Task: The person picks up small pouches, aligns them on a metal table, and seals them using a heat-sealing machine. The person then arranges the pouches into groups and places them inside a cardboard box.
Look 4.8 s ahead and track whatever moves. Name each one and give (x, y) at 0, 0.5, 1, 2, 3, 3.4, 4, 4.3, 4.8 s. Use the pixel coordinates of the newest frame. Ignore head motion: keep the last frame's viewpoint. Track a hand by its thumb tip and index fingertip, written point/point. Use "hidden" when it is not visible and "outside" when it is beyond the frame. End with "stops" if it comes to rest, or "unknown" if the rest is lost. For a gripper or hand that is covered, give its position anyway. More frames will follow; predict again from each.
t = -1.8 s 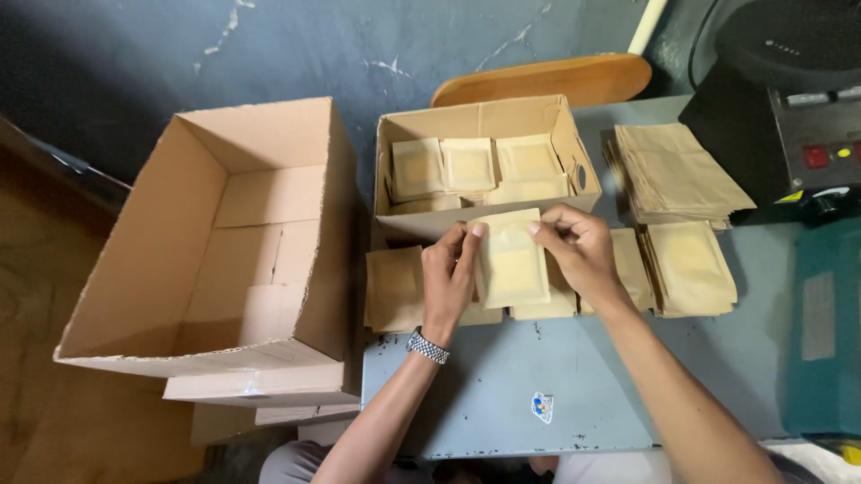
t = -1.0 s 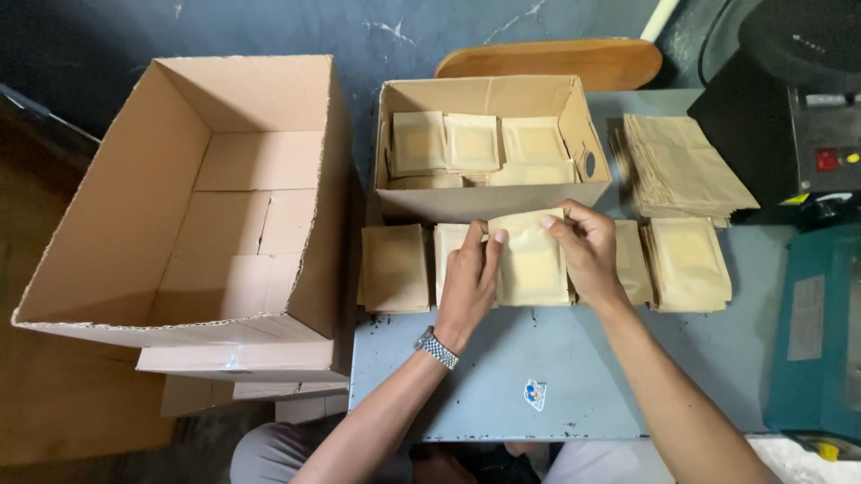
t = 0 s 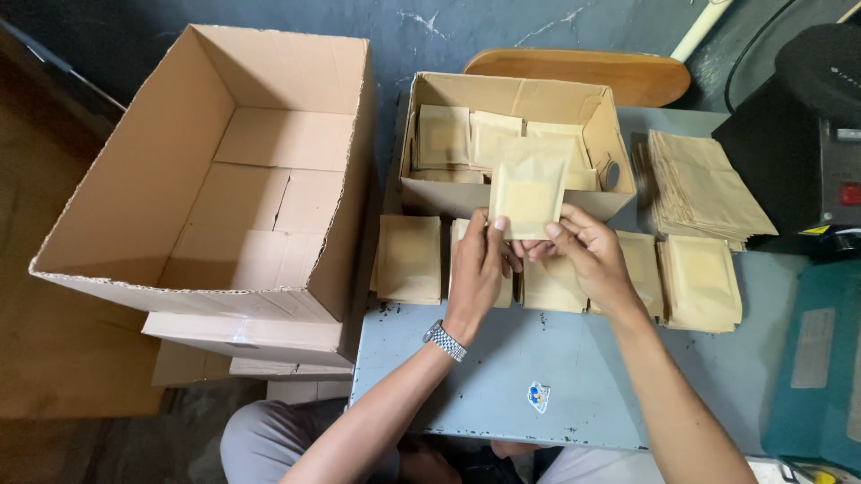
small kraft paper pouch: (529, 191) (532, 197) (573, 236) (523, 275) (530, 246) (501, 214) (542, 238) (549, 243) (558, 202)
left hand: (498, 222)/(510, 221) (506, 223)/(518, 233) (545, 247)/(534, 270) (539, 243)/(543, 239) (508, 221)/(512, 239) (510, 213)/(494, 208) (545, 261)/(525, 218) (548, 268)/(533, 228) (535, 241)/(538, 227)
right hand: (550, 223)/(536, 207) (533, 241)/(533, 213) (606, 196)/(602, 204) (551, 249)/(547, 247) (564, 219)/(568, 224) (534, 248)/(536, 256) (565, 217)/(572, 237) (592, 198)/(584, 215) (552, 230)/(555, 221)

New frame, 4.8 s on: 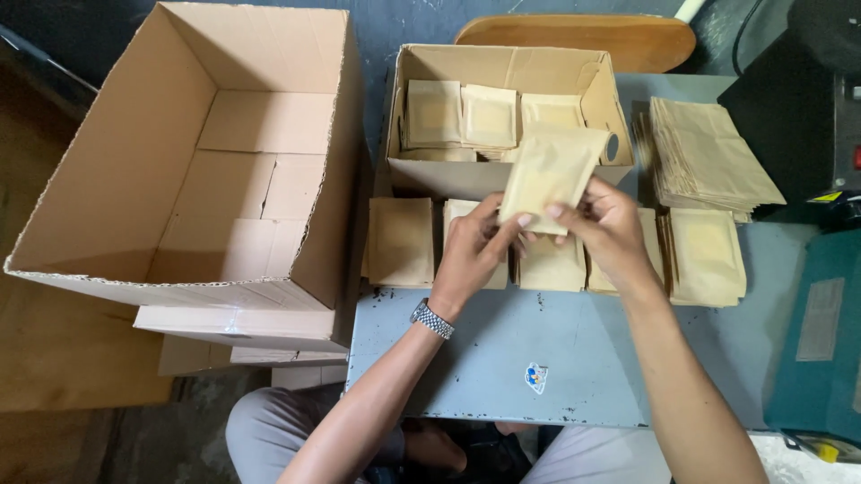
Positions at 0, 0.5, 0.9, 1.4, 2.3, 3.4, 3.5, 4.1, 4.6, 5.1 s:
small kraft paper pouch: (552, 177) (544, 234) (522, 229) (544, 205) (484, 246) (470, 243) (472, 243) (477, 242) (467, 248) (467, 248)
left hand: (527, 220)/(531, 205) (500, 206)/(529, 188) (484, 203)/(514, 182) (409, 163)/(426, 163) (428, 193)/(434, 183) (444, 210)/(445, 190) (448, 211)/(448, 189) (465, 207)/(464, 190) (442, 188)/(428, 148) (434, 190)/(424, 151)
right hand: (546, 207)/(549, 197) (557, 198)/(557, 198) (565, 199)/(543, 190) (578, 189)/(575, 170) (505, 234)/(506, 215) (508, 234)/(500, 217) (509, 235)/(501, 218) (480, 271)/(482, 229) (533, 197)/(532, 190) (475, 142)/(463, 115)

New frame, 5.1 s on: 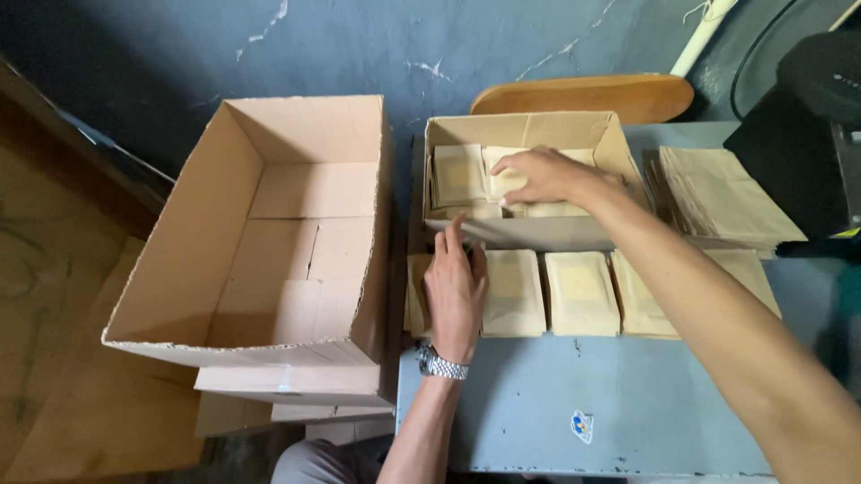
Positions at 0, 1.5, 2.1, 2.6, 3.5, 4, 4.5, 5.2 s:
small kraft paper pouch: (507, 172) (532, 147) (541, 271) (534, 260) (544, 229) (573, 210) (514, 234) (557, 249)
left hand: (473, 248)/(463, 215) (460, 230)/(450, 214) (501, 244)/(506, 253) (484, 243)/(481, 252) (512, 242)/(485, 213) (536, 272)/(518, 235) (475, 244)/(494, 244) (525, 257)/(524, 260)
right hand: (504, 201)/(491, 178) (576, 130)/(577, 126) (586, 237)/(577, 268) (579, 244)/(571, 270) (588, 238)/(586, 274) (575, 243)/(572, 255) (578, 247)/(586, 222) (604, 227)/(601, 238)

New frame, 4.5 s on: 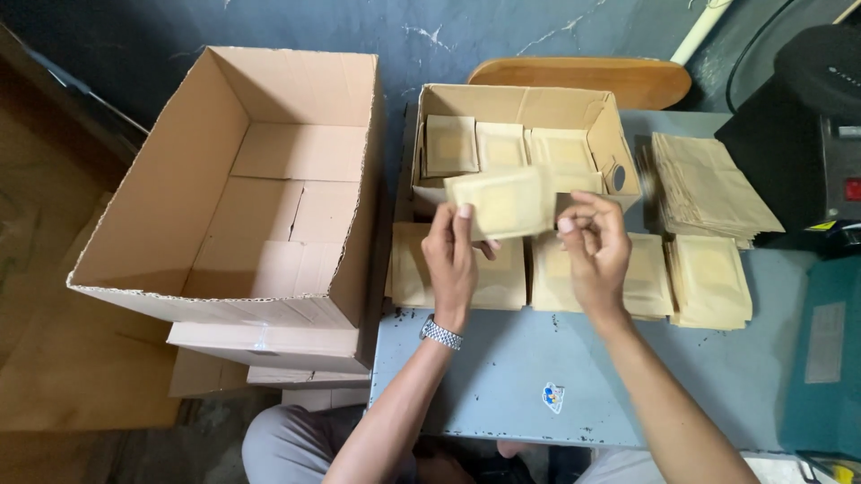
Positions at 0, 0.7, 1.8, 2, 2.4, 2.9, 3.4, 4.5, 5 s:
small kraft paper pouch: (500, 203) (543, 223) (540, 229) (552, 230) (522, 209) (537, 213) (664, 259) outside outside
teal heat sealer with press lever: (831, 350) (831, 350) (831, 350) (831, 350) (831, 350) (831, 350) (831, 350) outside outside
left hand: (461, 210)/(480, 212) (510, 226)/(509, 230) (497, 223)/(502, 230) (513, 231)/(512, 233) (482, 220)/(484, 217) (499, 227)/(496, 208) (625, 263)/(617, 258) outside/(860, 339) (843, 336)/(841, 323)
right hand: (563, 220)/(574, 196) (591, 203)/(587, 214) (591, 202)/(583, 207) (605, 201)/(594, 218) (556, 220)/(561, 231) (577, 248)/(578, 263) outside outside outside

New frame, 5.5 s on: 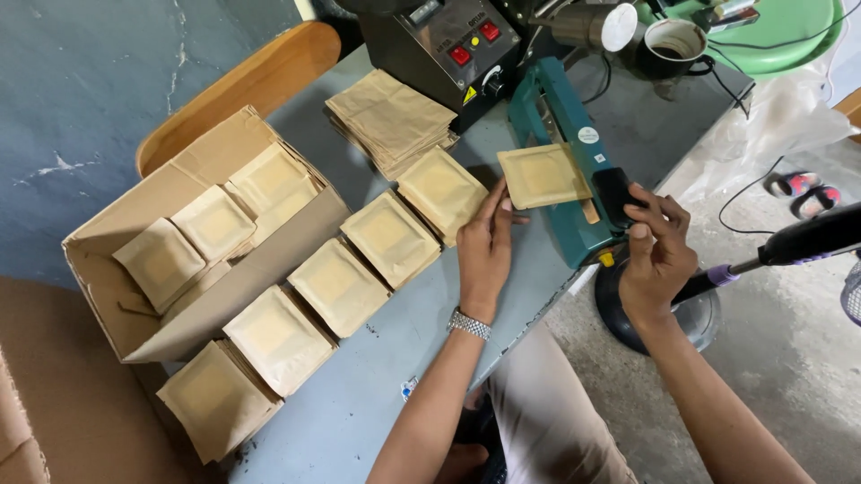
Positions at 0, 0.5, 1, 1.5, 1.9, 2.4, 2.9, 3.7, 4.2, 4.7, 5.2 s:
left hand: (501, 203)/(504, 175) (500, 209)/(500, 176) (501, 208)/(501, 177) (503, 210)/(495, 175) (500, 223)/(497, 173) (505, 229)/(504, 174) (503, 215)/(499, 195) (518, 183)/(521, 182) (502, 183)/(515, 177) (502, 202)/(509, 186) (493, 203)/(507, 183)
right hand: (641, 221)/(627, 205) (637, 223)/(627, 205) (637, 225)/(626, 208) (636, 224)/(626, 209) (636, 226)/(626, 208) (637, 226)/(626, 212) (650, 215)/(640, 190) (660, 195)/(646, 180) (644, 214)/(630, 207) (647, 222)/(630, 210) (643, 226)/(629, 216)

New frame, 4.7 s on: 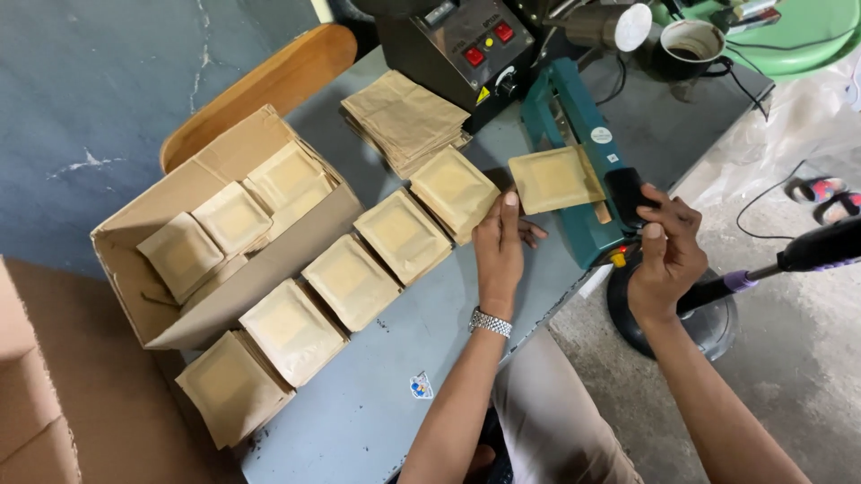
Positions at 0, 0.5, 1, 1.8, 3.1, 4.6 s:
small kraft paper pouch: (554, 180) (554, 180) (554, 180) (548, 191) (284, 298) (278, 324)
teal heat sealer with press lever: (593, 152) (591, 152) (593, 152) (591, 159) (545, 181) (545, 181)
left hand: (510, 198)/(518, 183) (500, 199)/(515, 180) (502, 199)/(514, 181) (525, 216)/(526, 205) (220, 301)/(257, 310) (216, 316)/(249, 334)
right hand: (655, 219)/(638, 208) (650, 223)/(637, 213) (652, 223)/(636, 215) (654, 227)/(638, 214) (266, 267)/(285, 268) (271, 270)/(281, 271)

